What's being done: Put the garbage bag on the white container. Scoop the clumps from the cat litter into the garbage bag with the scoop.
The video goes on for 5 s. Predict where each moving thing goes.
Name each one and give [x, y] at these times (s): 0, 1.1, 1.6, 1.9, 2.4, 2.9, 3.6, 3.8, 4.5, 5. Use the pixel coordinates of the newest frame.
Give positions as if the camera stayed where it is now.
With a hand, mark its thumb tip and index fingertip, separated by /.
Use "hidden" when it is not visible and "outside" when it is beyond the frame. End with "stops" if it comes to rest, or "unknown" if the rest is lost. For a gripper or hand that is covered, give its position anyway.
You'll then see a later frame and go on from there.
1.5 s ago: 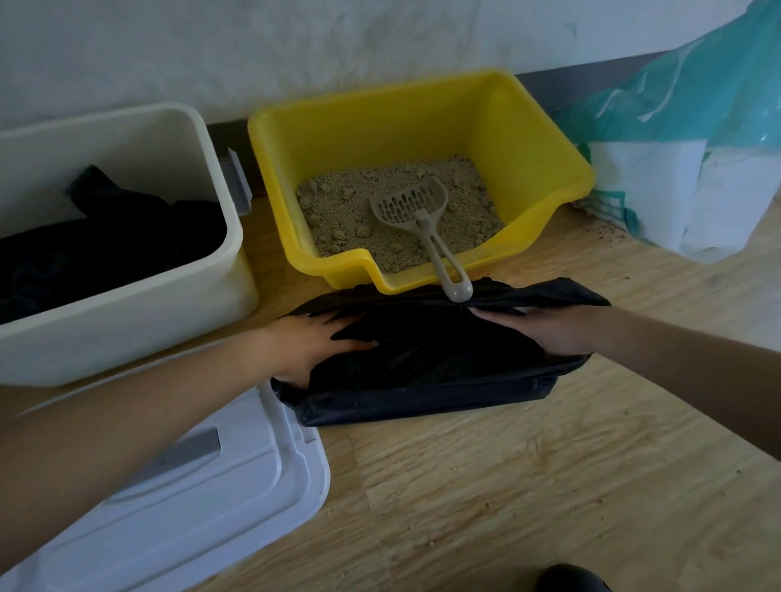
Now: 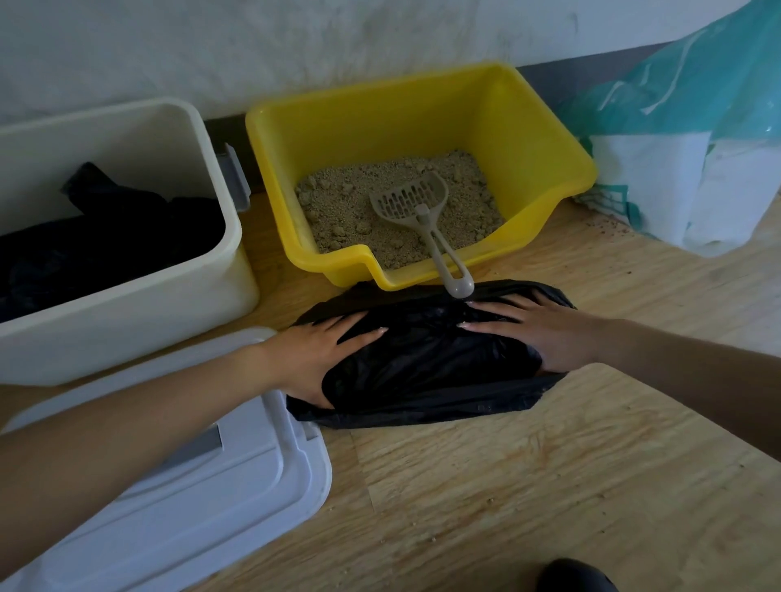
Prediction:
gray slotted litter scoop: [426, 225] [426, 225] [427, 221] [426, 222] [434, 213] [466, 210] [434, 221] [427, 229] [389, 243] [380, 237]
left hand: [342, 408]/[388, 325] [351, 277]/[364, 262] [323, 288]/[364, 248] [342, 283]/[373, 246] [361, 267]/[364, 237] [362, 258]/[337, 255] [362, 256]/[338, 255] [361, 258]/[336, 255] [363, 257]/[335, 259] [362, 259]/[328, 261]
right hand: [526, 356]/[465, 322] [446, 215]/[440, 207] [416, 237]/[430, 201] [422, 257]/[442, 196] [435, 236]/[454, 232] [473, 212]/[474, 214] [430, 218]/[444, 225] [422, 227]/[432, 231] [393, 244]/[404, 261] [380, 243]/[381, 247]

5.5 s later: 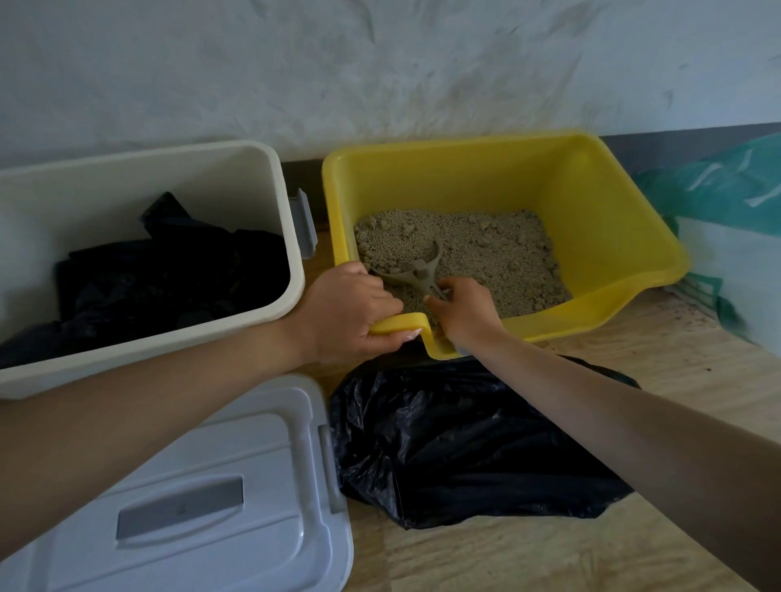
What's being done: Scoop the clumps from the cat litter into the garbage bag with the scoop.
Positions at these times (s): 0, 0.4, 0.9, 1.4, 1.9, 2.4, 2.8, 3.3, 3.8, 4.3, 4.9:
gray slotted litter scoop: [428, 286] [439, 284] [472, 272] [501, 275] [508, 279] [504, 283] [535, 281] [584, 342] [596, 438] [580, 425] [588, 427]
left hand: [418, 322]/[379, 319] [417, 324]/[381, 320] [420, 323]/[385, 320] [421, 324]/[391, 320] [422, 326]/[390, 320] [419, 325]/[389, 321] [418, 328]/[389, 318] [415, 325]/[394, 314] stops
right hand: [428, 293]/[428, 295] [443, 298]/[440, 298] [477, 301]/[476, 288] [501, 305]/[503, 289] [509, 308]/[511, 290] [513, 316]/[515, 293] [544, 317]/[544, 288] [616, 395]/[602, 344] [643, 478]/[606, 436] [615, 452]/[587, 425] [595, 438]/[624, 427]

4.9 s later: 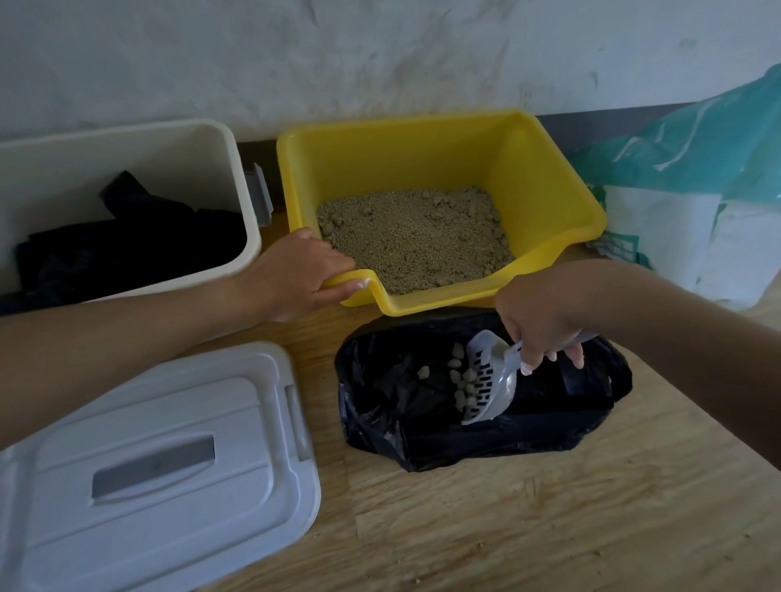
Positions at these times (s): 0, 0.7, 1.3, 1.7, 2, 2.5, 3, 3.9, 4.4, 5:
gray slotted litter scoop: [515, 358] [540, 303] [518, 234] [518, 236] [509, 246] [491, 239] [483, 230] [486, 215] [500, 212] [493, 219]
left hand: [366, 279]/[349, 277] [364, 278]/[346, 277] [392, 289]/[347, 283] [387, 285]/[347, 282] [386, 279]/[350, 286] [384, 268]/[350, 285] [392, 271]/[350, 283] [390, 273]/[352, 286] [384, 273]/[357, 283] [384, 277]/[355, 283]
right hand: [521, 366]/[542, 354] [564, 312]/[566, 312] [523, 234]/[555, 233] [512, 236]/[525, 244] [513, 248]/[521, 253] [491, 245]/[492, 224] [477, 238]/[482, 256] [482, 233]/[480, 237] [494, 231]/[493, 234] [490, 238]/[492, 235]

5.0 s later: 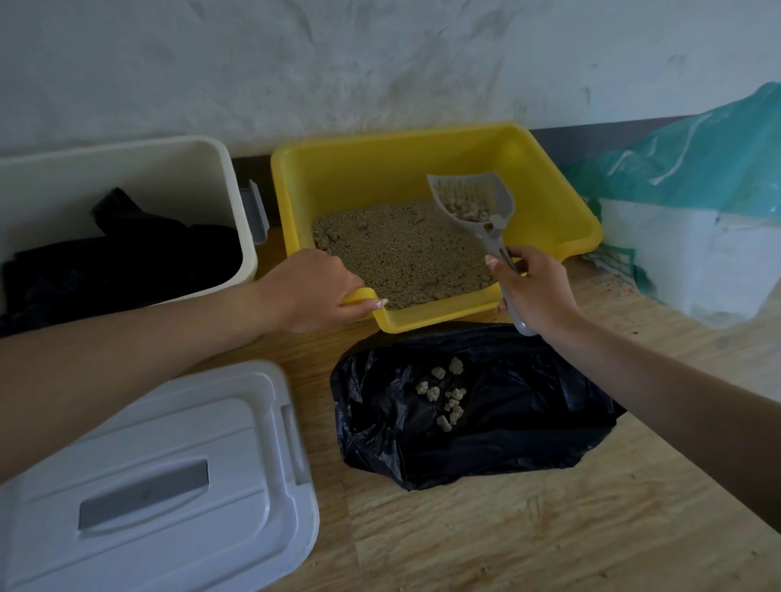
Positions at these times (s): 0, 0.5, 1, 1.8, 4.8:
gray slotted litter scoop: [492, 234] [503, 241] [545, 329] [549, 366] [454, 264]
right hand: [490, 254]/[491, 250] [512, 265]/[509, 248] [612, 365]/[558, 328] [574, 375]/[554, 368] [454, 251]/[478, 268]

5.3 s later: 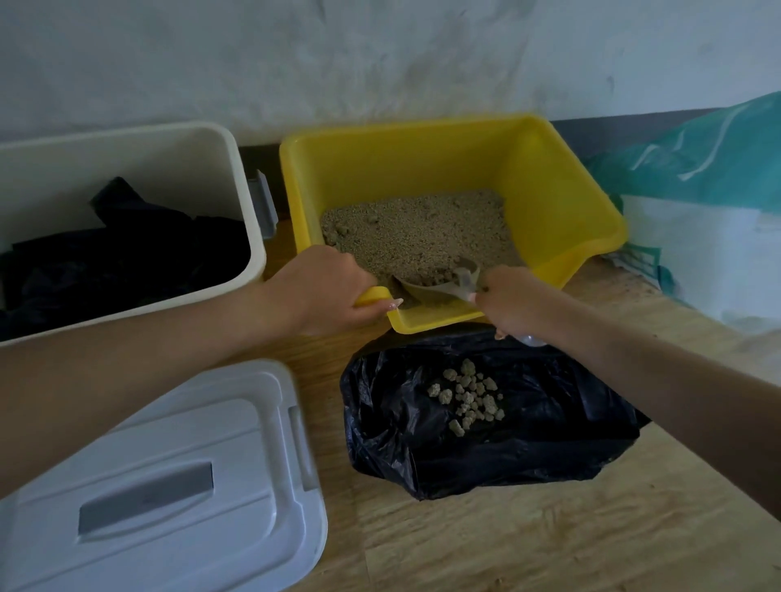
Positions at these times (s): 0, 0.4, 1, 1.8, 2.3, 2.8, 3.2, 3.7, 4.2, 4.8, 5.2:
gray slotted litter scoop: [465, 288] [467, 257] [449, 239] [482, 221] [496, 224] [487, 235] [497, 239] [505, 248] [582, 337] [607, 370] [605, 369]
right hand: [487, 297]/[488, 284] [484, 257]/[484, 272] [452, 250]/[459, 268] [483, 240]/[481, 260] [494, 244]/[490, 263] [493, 253]/[488, 256] [503, 255]/[497, 254] [514, 272]/[507, 260] [657, 372]/[593, 332] [643, 377]/[619, 372] [625, 375]/[622, 373]

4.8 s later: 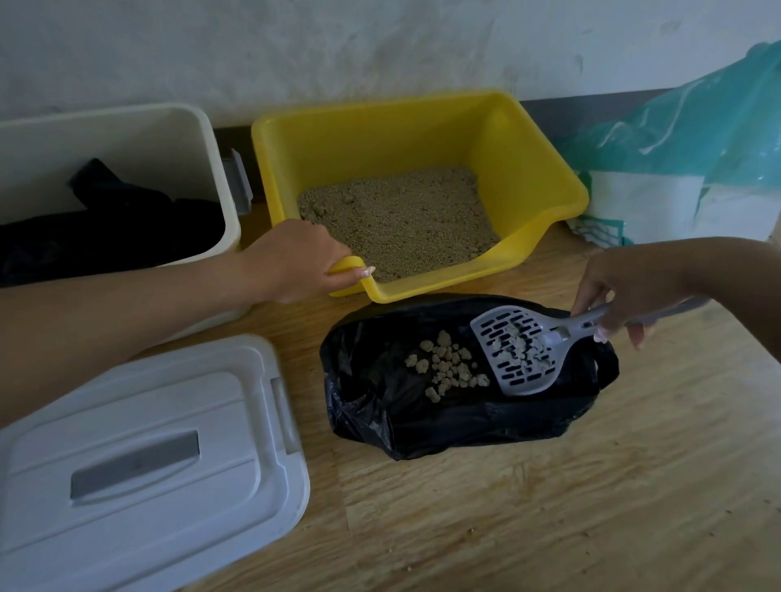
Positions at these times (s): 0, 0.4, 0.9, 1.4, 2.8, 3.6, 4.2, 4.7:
gray slotted litter scoop: [567, 332] [562, 329] [550, 305] [463, 234] [363, 236] [363, 223] [405, 217] [443, 218]
left hand: [372, 268]/[340, 272] [375, 270]/[345, 266] [377, 272]/[341, 269] [370, 267]/[349, 262] [366, 265]/[323, 273] [368, 265]/[330, 271] [368, 265]/[336, 269] [369, 267]/[341, 267]
right hand: [599, 336]/[578, 334] [579, 333]/[577, 332] [581, 305]/[582, 312] [470, 231]/[490, 247] [370, 240]/[369, 252] [370, 236]/[365, 247] [412, 232]/[404, 240] [444, 234]/[437, 234]

